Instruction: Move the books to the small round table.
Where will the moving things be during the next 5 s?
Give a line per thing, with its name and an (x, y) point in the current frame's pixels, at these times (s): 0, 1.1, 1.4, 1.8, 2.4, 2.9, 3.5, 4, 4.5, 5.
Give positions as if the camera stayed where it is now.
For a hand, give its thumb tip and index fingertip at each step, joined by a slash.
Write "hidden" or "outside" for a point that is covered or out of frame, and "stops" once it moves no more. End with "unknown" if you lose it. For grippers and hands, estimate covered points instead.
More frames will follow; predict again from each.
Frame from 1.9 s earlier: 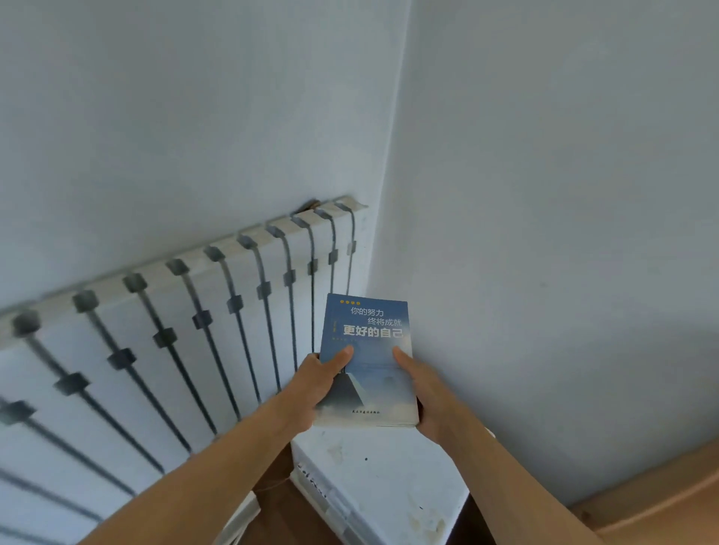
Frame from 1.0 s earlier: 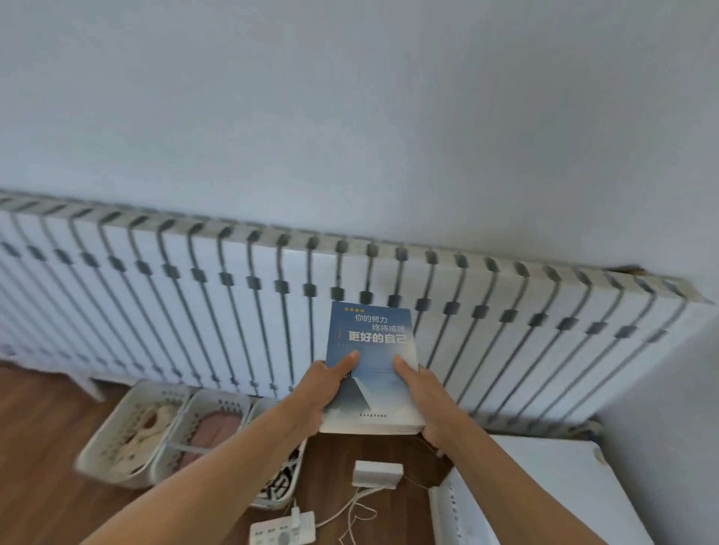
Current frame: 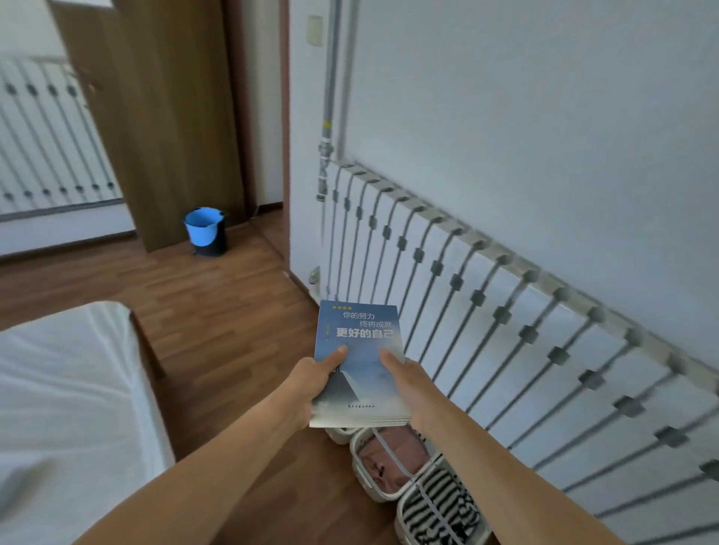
stack of books with blue cover: (359, 362) (248, 248) (208, 224) (160, 195) (125, 170) (111, 155) (35, 148) outside outside outside
left hand: (346, 349)/(353, 365) (238, 237)/(245, 248) (197, 212)/(204, 226) (148, 184)/(155, 199) (114, 160)/(121, 173) (100, 145)/(109, 158) (23, 140)/(36, 154) outside outside outside
right hand: (381, 351)/(372, 358) (258, 237)/(258, 250) (217, 214)/(222, 229) (166, 180)/(175, 203) (131, 160)/(142, 176) (115, 148)/(122, 161) (38, 139)/(46, 151) outside outside outside

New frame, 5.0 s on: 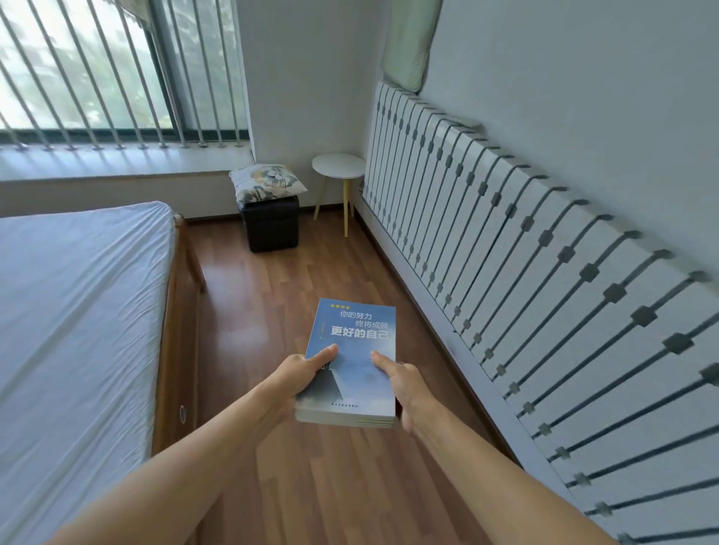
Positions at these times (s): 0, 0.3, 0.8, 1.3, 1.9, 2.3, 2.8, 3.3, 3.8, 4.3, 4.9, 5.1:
stack of books with blue cover: (351, 360) (334, 330) (293, 244) (278, 212) (288, 166) (295, 154) (295, 135) (303, 130) (320, 125) (330, 132) (336, 144) (337, 151)
left hand: (339, 349)/(339, 370) (325, 316)/(325, 337) (284, 231)/(284, 249) (271, 200)/(269, 214) (283, 155)/(280, 166) (292, 144)/(289, 155) (292, 125)/(290, 134) (300, 123)/(298, 126) (317, 119)/(316, 125) (328, 126)/(326, 132) (334, 141)/(334, 142) (335, 147)/(335, 149)
right hand: (366, 355)/(372, 368) (347, 323)/(356, 337) (302, 242)/(313, 258) (287, 210)/(295, 224) (295, 166)/(301, 179) (302, 155)/(307, 164) (300, 135)/(304, 147) (306, 132)/(309, 142) (323, 123)/(325, 131) (332, 131)/(334, 138) (337, 145)/(338, 149) (338, 152)/(338, 156)

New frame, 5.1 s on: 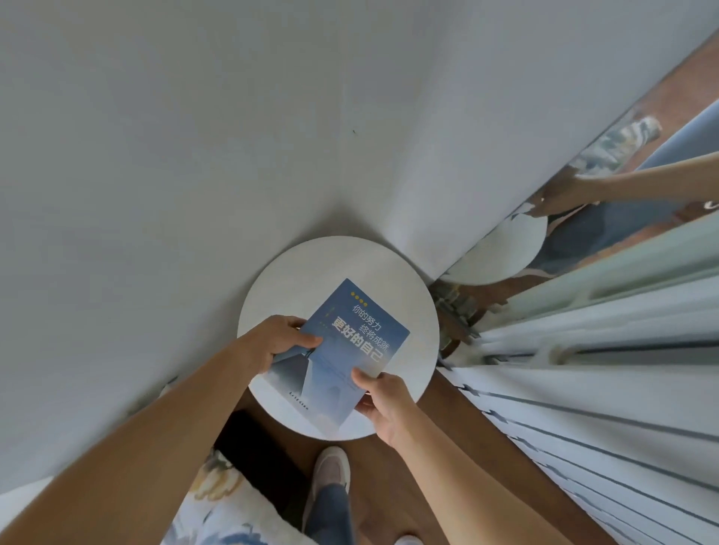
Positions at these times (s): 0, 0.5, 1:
stack of books with blue cover: (338, 355) (339, 331) (340, 319)
left hand: (320, 345)/(318, 334) (321, 320)/(322, 311) (322, 305)/(326, 296)
right hand: (349, 374)/(352, 372) (344, 347)/(347, 349) (351, 339)/(349, 342)

